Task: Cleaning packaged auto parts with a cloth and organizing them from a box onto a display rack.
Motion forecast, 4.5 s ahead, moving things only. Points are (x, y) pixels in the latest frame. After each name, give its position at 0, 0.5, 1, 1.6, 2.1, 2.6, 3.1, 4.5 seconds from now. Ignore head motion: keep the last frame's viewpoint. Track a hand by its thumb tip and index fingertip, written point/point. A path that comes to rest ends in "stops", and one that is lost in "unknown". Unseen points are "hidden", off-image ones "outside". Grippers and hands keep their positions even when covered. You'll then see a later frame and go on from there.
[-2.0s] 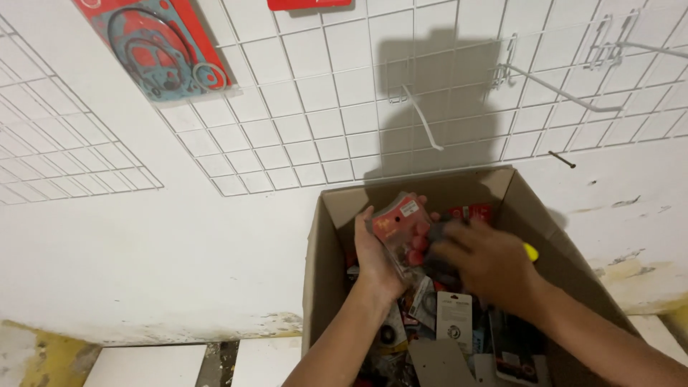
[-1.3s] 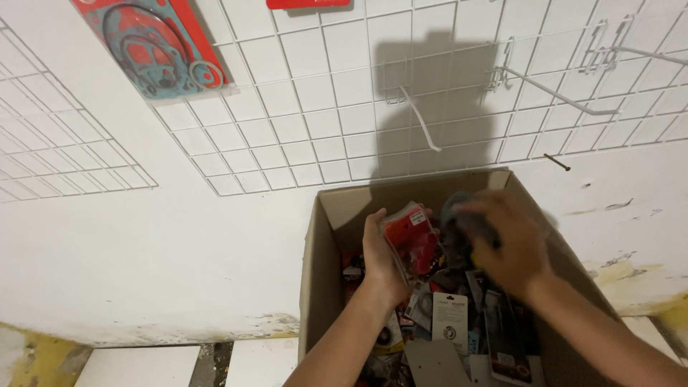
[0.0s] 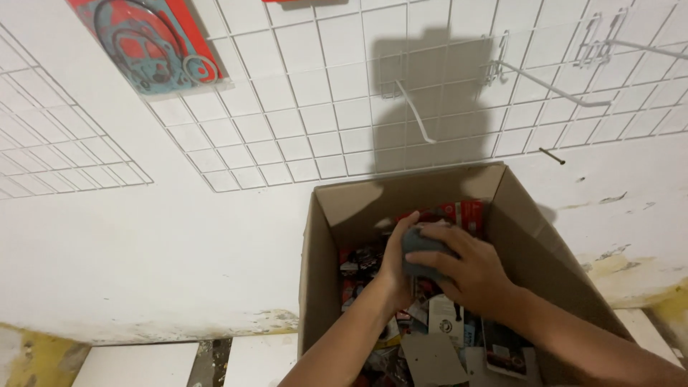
red and clear blister pack of rollers: (420, 282) (427, 254) (427, 253) (424, 237) (405, 235) (398, 231) (422, 222) (431, 250)
gray and yellow cloth: (424, 253) (439, 220) (450, 215) (425, 261) (451, 226) (430, 239) (467, 232) (434, 226)
left hand: (409, 215)/(445, 229) (405, 203)/(425, 213) (413, 200)/(425, 205) (404, 193)/(434, 214) (370, 205)/(409, 192) (371, 208)/(395, 188) (404, 209)/(399, 198) (398, 186)/(437, 199)
right hand: (429, 259)/(405, 255) (449, 229)/(429, 218) (454, 220)/(436, 209) (436, 272)/(416, 278) (448, 226)/(439, 214) (428, 263)/(417, 235) (425, 229)/(441, 202) (449, 235)/(421, 231)

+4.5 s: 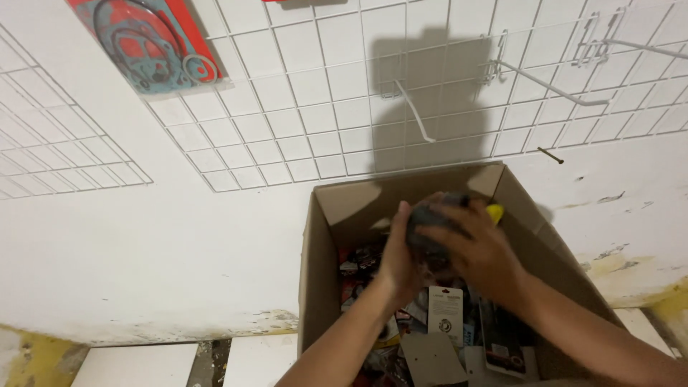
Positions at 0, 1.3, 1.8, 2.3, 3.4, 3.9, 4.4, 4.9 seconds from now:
red and clear blister pack of rollers: (432, 247) (409, 215) (428, 246) (427, 242) (431, 269) (434, 251) (429, 261) (442, 259)
gray and yellow cloth: (435, 224) (430, 239) (444, 218) (444, 212) (432, 228) (443, 208) (435, 224) (444, 213)
left hand: (399, 183)/(438, 197) (368, 165)/(413, 180) (389, 200)/(418, 219) (385, 185)/(431, 208) (401, 205)/(429, 211) (401, 196)/(418, 209) (410, 204)/(433, 214) (427, 212)/(449, 226)
right hand: (450, 232)/(422, 229) (445, 241)/(421, 245) (459, 220)/(432, 220) (457, 218)/(436, 214) (436, 239)/(405, 231) (454, 215)/(429, 207) (446, 235)/(432, 238) (453, 226)/(430, 223)

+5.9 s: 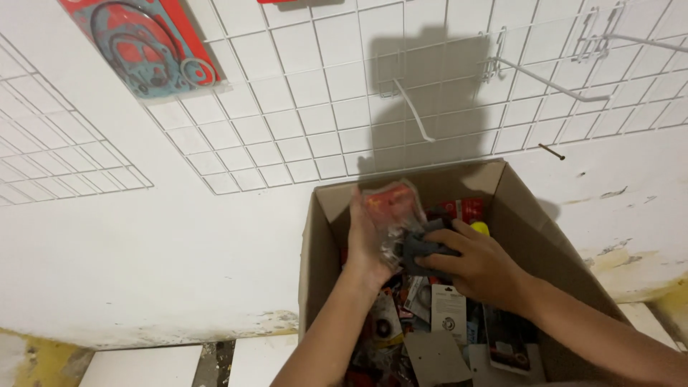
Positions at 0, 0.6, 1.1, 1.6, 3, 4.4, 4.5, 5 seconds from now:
red and clear blister pack of rollers: (396, 220) (388, 216) (414, 217) (424, 245) (396, 228) (416, 244) (416, 243) (387, 223)
gray and yellow cloth: (426, 250) (438, 235) (462, 218) (441, 211) (437, 239) (437, 214) (439, 210) (422, 241)
left hand: (347, 180)/(401, 190) (331, 184)/(384, 183) (367, 199)/(365, 202) (385, 194)/(426, 187) (353, 209)/(382, 180) (385, 207)/(419, 187) (390, 202)/(423, 182) (348, 207)/(374, 176)
right hand: (448, 253)/(425, 263) (450, 230)/(437, 212) (435, 225)/(458, 187) (453, 224)/(433, 194) (450, 250)/(432, 222) (446, 222)/(425, 224) (450, 219)/(422, 216) (443, 258)/(409, 250)

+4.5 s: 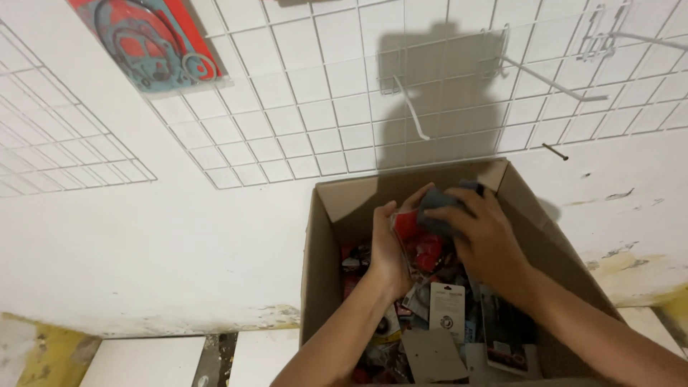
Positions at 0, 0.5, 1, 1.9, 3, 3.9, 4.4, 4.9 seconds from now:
red and clear blister pack of rollers: (419, 243) (390, 222) (387, 222) (403, 224) (430, 251) (429, 263) (433, 261) (434, 249)
gray and yellow cloth: (443, 211) (425, 241) (427, 244) (425, 251) (450, 217) (436, 232) (436, 226) (453, 210)
left hand: (393, 201)/(428, 182) (352, 205)/(379, 174) (345, 203)/(372, 172) (369, 207)/(401, 180) (410, 203)/(439, 218) (403, 213)/(420, 217) (408, 209)/(426, 212) (407, 199)/(420, 214)
right hand: (454, 220)/(425, 216) (446, 259)/(412, 250) (449, 257)/(415, 259) (440, 278)/(408, 264) (459, 229)/(434, 218) (439, 239)/(412, 235) (453, 238)/(420, 231) (461, 217)/(440, 212)

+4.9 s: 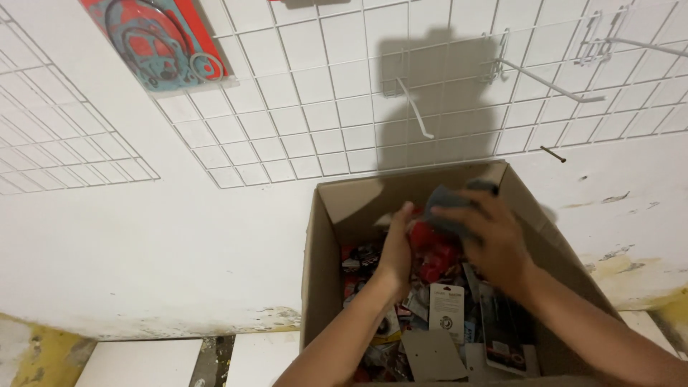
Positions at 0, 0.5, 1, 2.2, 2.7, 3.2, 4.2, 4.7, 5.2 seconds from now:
red and clear blister pack of rollers: (432, 249) (403, 222) (401, 224) (410, 200) (406, 203) (418, 207) (442, 203) (447, 220) (447, 234)
gray and yellow cloth: (451, 211) (453, 238) (451, 241) (462, 231) (461, 232) (457, 244) (446, 236) (459, 207) (461, 203)
left hand: (407, 199)/(419, 215) (385, 188)/(392, 207) (383, 187)/(389, 207) (395, 194)/(393, 187) (392, 199)/(391, 191) (409, 216)/(406, 200) (411, 202)/(421, 197) (423, 198)/(430, 193) (430, 206)/(436, 205)
right hand: (459, 217)/(438, 212) (440, 221)/(440, 212) (440, 217)/(439, 211) (453, 207)/(460, 198) (454, 208)/(462, 200) (449, 235)/(462, 215) (453, 251)/(420, 248) (464, 228)/(431, 199) (479, 225)/(438, 205)

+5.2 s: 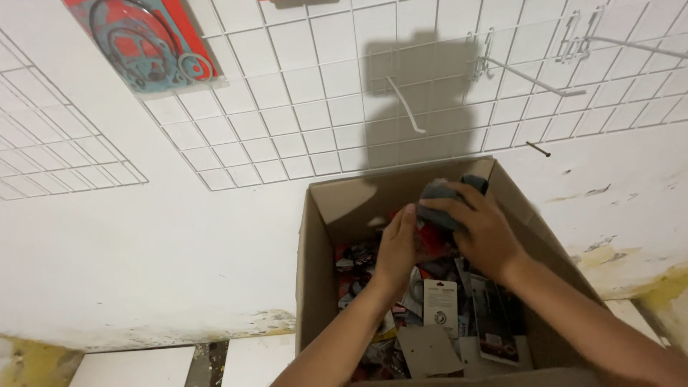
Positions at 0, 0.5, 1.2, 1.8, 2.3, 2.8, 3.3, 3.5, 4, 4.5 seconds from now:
red and clear blister pack of rollers: (432, 232) (423, 221) (426, 210) (417, 230) (428, 217) (420, 216) (410, 229) (417, 215) (398, 211) (407, 224)
gray and yellow cloth: (445, 202) (467, 202) (469, 231) (438, 217) (416, 246) (412, 245) (434, 211) (415, 249) (420, 243) (439, 213)
left hand: (415, 205)/(422, 204) (393, 191)/(410, 212) (390, 186)/(404, 209) (405, 204)/(427, 201) (402, 202)/(416, 209) (397, 198)/(417, 201) (396, 196)/(419, 196) (389, 199)/(410, 202) (376, 189)/(404, 187) (392, 198)/(413, 192)
right hand: (463, 223)/(423, 204) (471, 206)/(446, 205) (441, 205)/(439, 188) (436, 222)/(445, 188) (428, 249)/(402, 239) (424, 265)/(401, 250) (446, 209)/(435, 198) (423, 252)/(401, 241) (429, 243)/(404, 242) (449, 211)/(430, 199)

